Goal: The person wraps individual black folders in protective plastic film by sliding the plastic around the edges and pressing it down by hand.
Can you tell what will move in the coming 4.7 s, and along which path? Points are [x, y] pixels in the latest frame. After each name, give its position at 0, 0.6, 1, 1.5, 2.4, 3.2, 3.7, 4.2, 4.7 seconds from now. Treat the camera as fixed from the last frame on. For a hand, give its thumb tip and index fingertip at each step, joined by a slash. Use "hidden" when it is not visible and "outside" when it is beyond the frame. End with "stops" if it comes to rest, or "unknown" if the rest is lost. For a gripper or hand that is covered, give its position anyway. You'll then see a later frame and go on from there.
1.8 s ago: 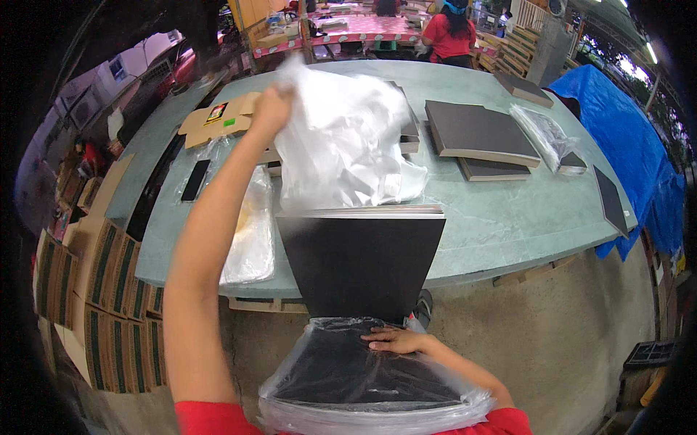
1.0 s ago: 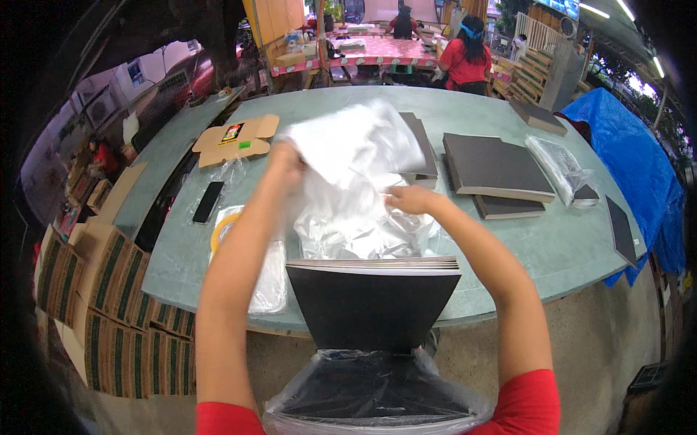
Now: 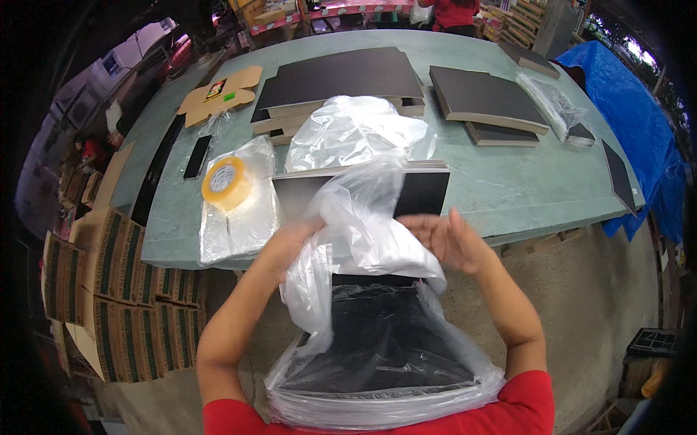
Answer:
bunch of clear plastic bags: [354, 234] [354, 264] [347, 246] [335, 281] [262, 267] [377, 300] [302, 276] [279, 282] [269, 276]
black and white folder board: [414, 198] [414, 198] [414, 198] [414, 198] [414, 198] [414, 198] [414, 198] [414, 198] [354, 272]
clear plastic bag: hidden hidden hidden [400, 264] [353, 248] [419, 290] [418, 283] [340, 233] [354, 248]
left hand: [319, 226]/[329, 229] [306, 259]/[304, 252] [392, 286]/[385, 262] [268, 285]/[274, 279] [326, 278]/[318, 266] [289, 330]/[313, 328] [332, 344]/[330, 338] [245, 239]/[241, 239] [262, 247]/[274, 214]
right hand: [444, 217]/[402, 222] [398, 277]/[402, 279] [386, 261]/[382, 260] [451, 247]/[444, 246] [407, 274]/[407, 271] [439, 324]/[423, 338] [458, 277]/[461, 273] [448, 222]/[441, 193] [482, 246]/[466, 217]

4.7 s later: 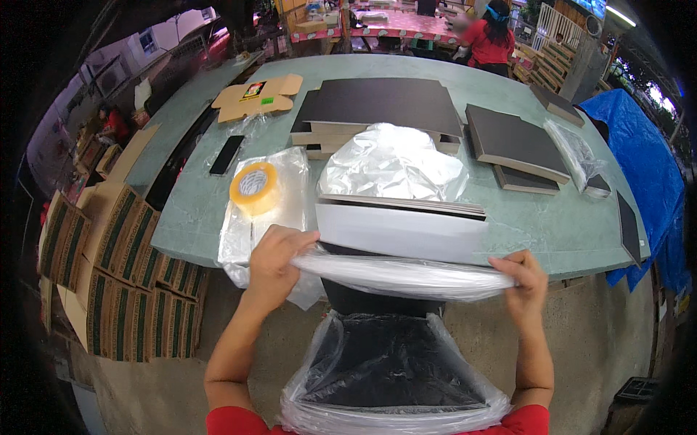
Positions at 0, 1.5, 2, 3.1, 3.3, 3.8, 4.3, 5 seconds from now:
bunch of clear plastic bags: [300, 288] [396, 284] [396, 303] [375, 344] [341, 307] [378, 331] [314, 286] [302, 383]
black and white folder board: [387, 296] [423, 368] stops
clear plastic bag: [401, 275] [417, 377] stops
clear plastic bag: hidden hidden hidden hidden hidden hidden [439, 268] [427, 320]
left hand: [295, 259]/[315, 230] [407, 273]/[402, 223] [371, 282]/[376, 246] [393, 299]/[387, 302] [343, 287]/[336, 287] [370, 301]/[364, 297] [412, 315]/[406, 304] [354, 364]/[358, 359]
right hand: [500, 286]/[492, 258] [406, 290]/[404, 269] [429, 311]/[426, 302] [428, 298]/[429, 302] [448, 294]/[449, 302] [439, 289]/[439, 298] [439, 289]/[436, 275] [453, 327]/[443, 313]

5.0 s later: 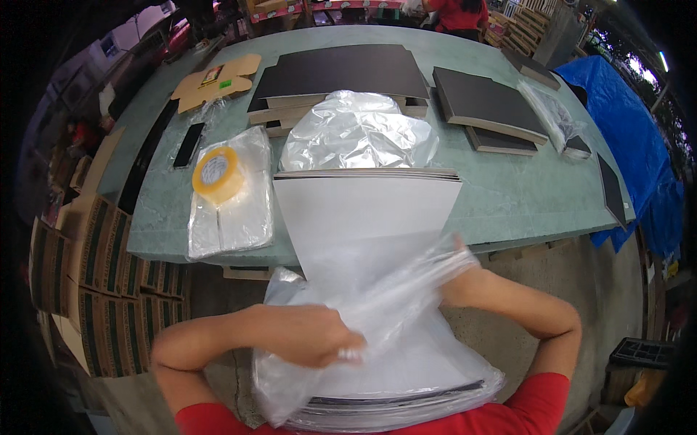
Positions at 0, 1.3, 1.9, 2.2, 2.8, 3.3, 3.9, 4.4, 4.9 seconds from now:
bunch of clear plastic bags: [281, 375] [250, 301] [269, 299] [317, 269] [371, 276] [385, 288] [373, 292] [297, 283] [313, 304]
black and white folder board: [367, 223] [374, 346] [378, 360] [385, 356] stops
clear plastic bag: [405, 296] [375, 354] [379, 363] stops
left hand: [331, 350]/[335, 344] [309, 298]/[310, 292] [352, 323]/[349, 318] [388, 285]/[375, 230] [352, 270]/[354, 231] [363, 284]/[363, 263] [355, 285]/[345, 284] [310, 264]/[306, 256] [341, 271]/[331, 272]
right hand: [435, 300]/[424, 285] [418, 293]/[416, 289] [390, 331]/[378, 317] [368, 292]/[361, 287] [397, 282]/[396, 279] [419, 259]/[413, 261] [418, 261]/[411, 265] [408, 269]/[402, 277] [400, 266]/[399, 269]

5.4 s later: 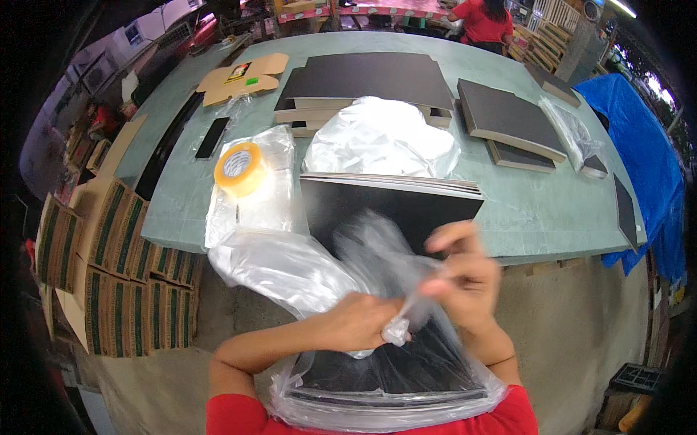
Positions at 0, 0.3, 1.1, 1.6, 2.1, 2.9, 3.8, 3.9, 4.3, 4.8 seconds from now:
bunch of clear plastic bags: [294, 274] [318, 287] [308, 273] [272, 293] [310, 282] [264, 318] [288, 290] [296, 285] [362, 288] [374, 306]
black and white folder board: [390, 215] [390, 215] [390, 215] [390, 215] [386, 253] [383, 308] [382, 356] [387, 356] [393, 363] [393, 363]
clear plastic bag: [387, 261] [421, 278] [393, 314] [425, 279] [393, 228] [387, 306] [382, 363] [386, 361] [392, 370] [392, 370]
left hand: [399, 325]/[399, 297] [380, 285]/[379, 283] [330, 333]/[346, 327] [326, 333]/[322, 328] [285, 225]/[305, 185] [322, 291]/[321, 289] [356, 305]/[352, 299] [371, 283]/[365, 276] [364, 275]/[368, 225] [364, 281]/[365, 258]
right hand: [418, 301]/[425, 279] [435, 271]/[417, 268] [451, 340]/[447, 340] [497, 240]/[500, 230] [498, 248]/[482, 210] [427, 294]/[424, 293] [402, 316]/[402, 306] [392, 303]/[400, 303] [398, 320]/[389, 299] [415, 274]/[414, 280]

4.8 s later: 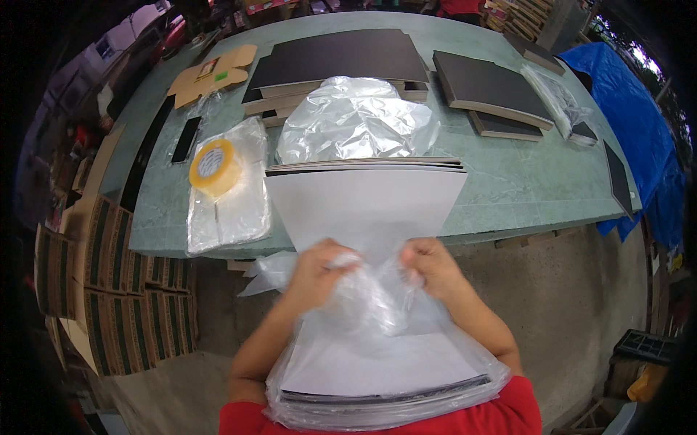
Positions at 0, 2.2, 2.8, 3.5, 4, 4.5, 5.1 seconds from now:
bunch of clear plastic bags: [359, 296] [286, 275] [285, 372] [252, 246] [244, 323] [282, 319] [336, 301]
black and white folder board: [367, 209] [367, 209] [367, 209] [367, 209] [370, 250] [377, 355] [377, 355]
clear plastic bag: hidden [381, 260] [394, 309] [337, 220] [378, 285] [377, 361] [377, 361]
left hand: [345, 271]/[344, 246] [364, 283]/[363, 278] [316, 358]/[337, 346] [232, 212]/[228, 179] [269, 299]/[279, 277] [299, 287]/[299, 281] [377, 254]/[371, 237]
right hand: [399, 258]/[398, 264] [394, 251]/[387, 252] [431, 323]/[426, 311] [465, 232]/[455, 202] [473, 270]/[464, 256] [435, 276]/[434, 272] [364, 295]/[371, 298]

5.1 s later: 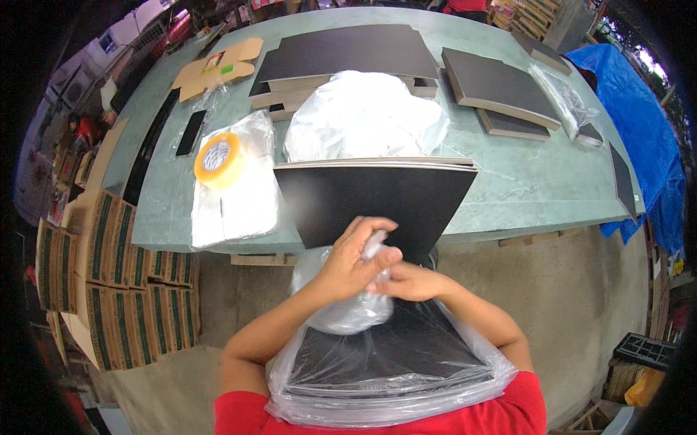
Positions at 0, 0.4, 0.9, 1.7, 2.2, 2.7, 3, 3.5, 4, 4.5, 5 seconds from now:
bunch of clear plastic bags: [343, 299] [366, 288] [352, 286] [347, 277] [362, 299] [333, 262] [304, 271] [390, 290] [381, 281] [358, 276] [373, 303]
left hand: [386, 252]/[380, 234] [371, 267]/[378, 227] [457, 431]/[506, 404] [278, 248]/[278, 232] [316, 255]/[308, 262] [294, 246]/[290, 241] [393, 294]/[390, 280] [374, 299]/[376, 278] [343, 252]/[347, 251] [321, 238]/[347, 243] [337, 335]/[342, 323]
right hand: [371, 293]/[378, 296] [399, 298]/[395, 280] [408, 275]/[404, 278] [437, 258]/[431, 254] [437, 258]/[432, 267] [455, 261]/[446, 268] [437, 274]/[434, 240] [444, 258]/[416, 274] [458, 292]/[442, 282] [421, 276]/[391, 278] [430, 302]/[443, 284]

